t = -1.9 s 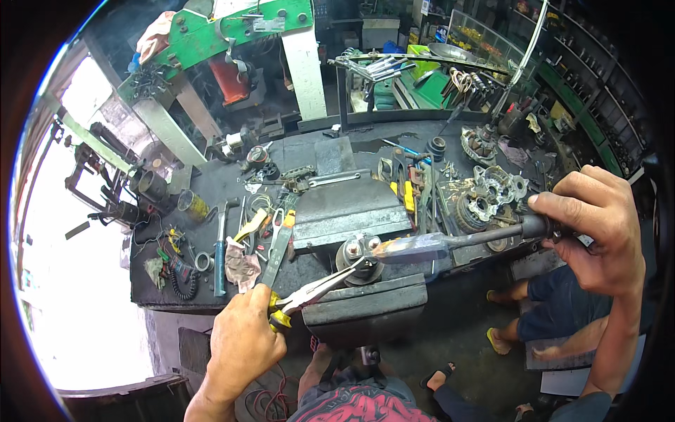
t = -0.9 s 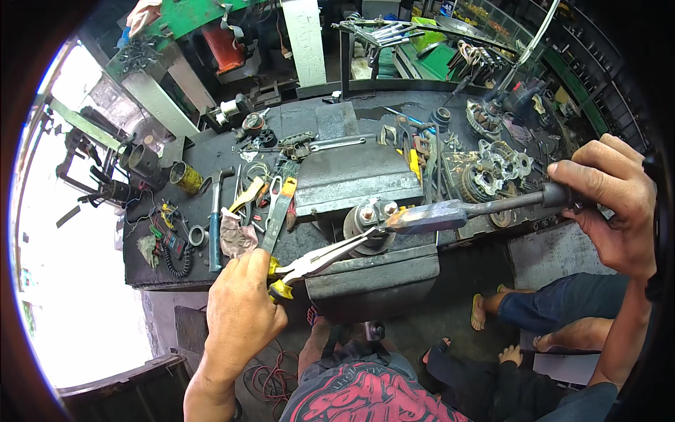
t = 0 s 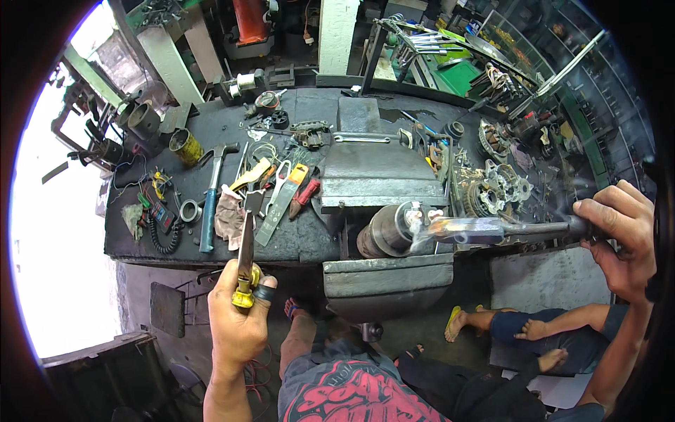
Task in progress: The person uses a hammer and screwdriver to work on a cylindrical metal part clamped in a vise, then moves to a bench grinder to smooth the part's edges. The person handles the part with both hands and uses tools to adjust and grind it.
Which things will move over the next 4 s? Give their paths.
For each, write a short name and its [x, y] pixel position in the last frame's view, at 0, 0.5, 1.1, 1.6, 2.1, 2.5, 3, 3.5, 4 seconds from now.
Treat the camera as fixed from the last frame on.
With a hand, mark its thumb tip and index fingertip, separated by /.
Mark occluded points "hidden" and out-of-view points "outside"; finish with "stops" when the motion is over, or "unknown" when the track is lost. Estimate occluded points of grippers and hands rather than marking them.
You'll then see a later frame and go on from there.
large soldering iron with black handle: [517, 229] [517, 224] [525, 219] [532, 226] [520, 223] [523, 224] [548, 227] [528, 221] [541, 245]
yellow-handled long-nose pliers: [246, 264] [317, 300] [323, 319] [246, 297] [227, 283] [220, 283] [229, 287] [252, 299] [223, 279]
left hand: [273, 278]/[260, 279] [324, 329]/[314, 317] [305, 343]/[306, 329] [234, 321]/[234, 306] [233, 308]/[221, 303] [237, 305]/[226, 305] [265, 304]/[256, 303] [283, 315]/[272, 322] [242, 296]/[234, 298]
right hand: [595, 245]/[586, 205] [595, 243]/[585, 205] [599, 231]/[589, 196] [599, 239]/[591, 201] [596, 238]/[586, 204] [590, 246]/[588, 212] [600, 242]/[601, 213] [580, 229]/[581, 200] [545, 282]/[556, 257]

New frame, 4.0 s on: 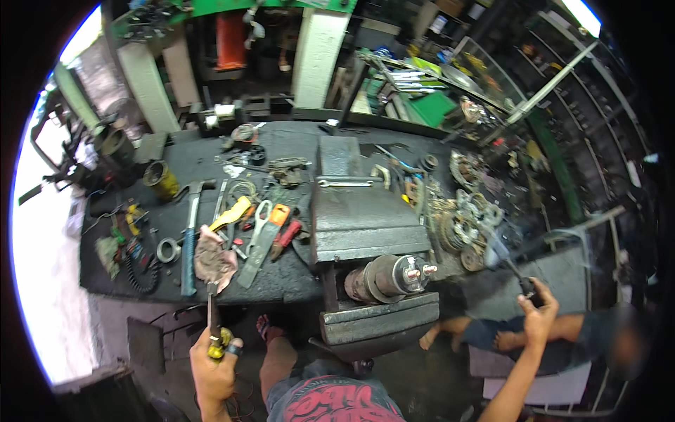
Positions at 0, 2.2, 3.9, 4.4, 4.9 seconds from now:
large soldering iron with black handle: [515, 270] [459, 250] [497, 255] [506, 266] [502, 259]
yellow-handled long-nose pliers: [215, 327] [246, 355] [263, 336] [252, 325] [238, 332]
left hand: [236, 343]/[228, 346] [278, 364]/[267, 367] [292, 346]/[284, 353] [275, 337]/[268, 343] [260, 344]/[253, 350]
right hand: [520, 302]/[530, 279] [487, 275]/[495, 255] [532, 259]/[540, 238] [551, 269]/[559, 244] [531, 285]/[542, 260]

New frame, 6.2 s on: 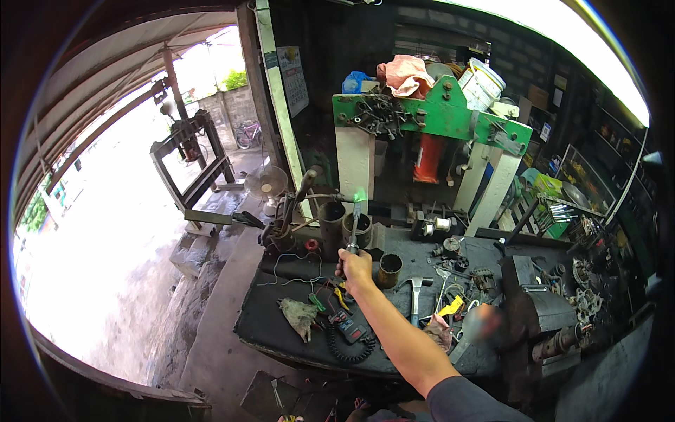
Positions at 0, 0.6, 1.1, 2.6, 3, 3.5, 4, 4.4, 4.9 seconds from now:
yellow-handled long-nose pliers: [281, 407] [307, 366] [347, 324] [369, 298] [377, 299] stops
cylindrical starter solenoid with copper terminals: [570, 338] [570, 338] [570, 338] [570, 338] [570, 338] [568, 333] [570, 332] [572, 328] [492, 382]
steel vise handle bar: hidden hidden hidden [495, 414] [474, 411] [547, 396] [509, 409] stops
left hand: [302, 419]/outside [319, 381]/[318, 383] [353, 338]/[354, 341] [367, 301]/[354, 287] [511, 356]/[513, 335] [560, 350]/[560, 324] [560, 348]/[564, 328] [568, 346]/[564, 329] [490, 392]/[480, 372]
right hand: [340, 249]/[342, 253] [369, 290]/[363, 296] [445, 393]/[440, 394] outside [459, 406]/[457, 409] [566, 393]/[572, 383] outside outside [501, 391]/[491, 376]

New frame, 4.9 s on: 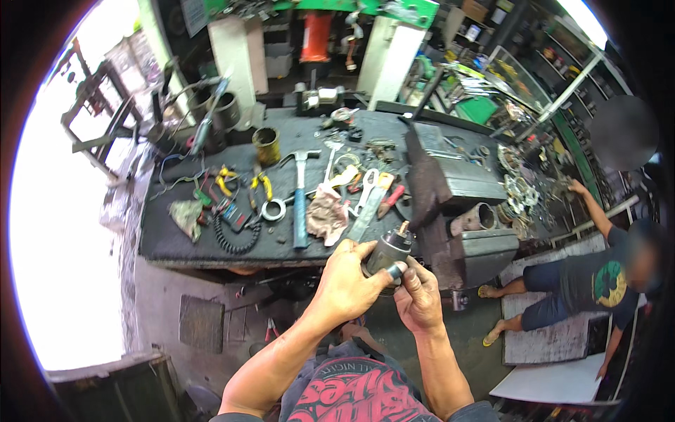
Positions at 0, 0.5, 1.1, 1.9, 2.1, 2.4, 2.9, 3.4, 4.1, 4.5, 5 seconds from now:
cylindrical starter solenoid with copper terminals: [388, 254] [309, 276] [251, 294] hidden hidden hidden hidden [222, 310] [262, 351] [281, 368] [274, 385]
left hand: [391, 271]/[376, 245] [301, 270]/[316, 273] [230, 292]/[252, 285] [221, 383]/[228, 373] [233, 391]/[241, 380] [228, 386]/[238, 376] [209, 349]/[215, 344] [206, 310]/[223, 303] [248, 329]/[261, 334] [262, 357]/[276, 360] [264, 376]/[275, 378]
right hand: [406, 270]/[392, 250] [332, 276]/[326, 266] [269, 278]/[292, 284] [178, 104]/[175, 100] [174, 105]/[174, 103] [172, 103]/[174, 102] [184, 106]/[190, 86] [337, 299]/[343, 296] [394, 350]/[399, 352] [411, 344]/[413, 340] [461, 303]/[451, 291]

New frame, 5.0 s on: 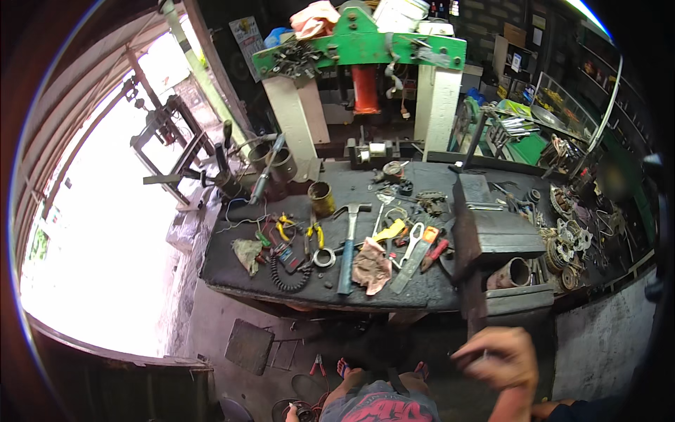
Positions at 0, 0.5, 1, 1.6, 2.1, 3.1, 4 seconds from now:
cylindrical starter solenoid with copper terminals: [303, 413] [289, 387] [297, 396] [296, 393] [302, 376] [265, 394] hidden
short rusty metal pipe sleeve: [509, 275] [509, 275] [509, 275] [509, 275] [509, 275] [413, 265] [212, 240]
steel vise handle bar: [485, 355] [485, 355] [466, 357] [545, 347] [542, 341] [489, 358] [489, 358]
left hand: [296, 403]/[306, 406] [287, 383]/[292, 384] [294, 389]/[300, 392] [296, 389]/[298, 389] [299, 370]/[304, 372] [262, 389]/[266, 388] outside
right hand: [471, 362]/[465, 348] [541, 342]/[532, 340] [454, 355]/[449, 355] [560, 339]/[554, 344] [493, 335]/[509, 316] [415, 279]/[433, 236] [218, 250]/[215, 230]

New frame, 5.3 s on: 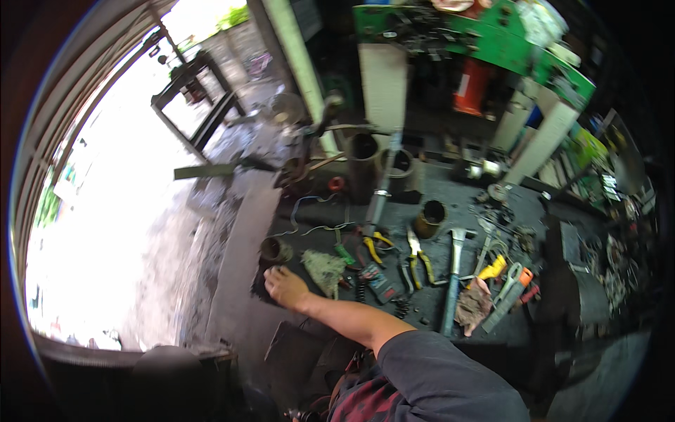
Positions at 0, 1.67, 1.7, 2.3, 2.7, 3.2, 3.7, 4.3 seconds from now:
left hand: [300, 401]/[309, 400] [407, 393]/[404, 391] [406, 395]/[404, 394] [437, 387]/[435, 387] [405, 380]/[403, 383] [423, 383]/[422, 387] [436, 401]/[436, 404] [435, 416]/[433, 416]
right hand: [276, 293]/[271, 283] [571, 411]/[567, 411] [571, 410]/[567, 410] [569, 413]/[564, 415] [546, 404]/[541, 407] [608, 304]/[606, 304] [581, 254]/[578, 250] [591, 247]/[590, 239]

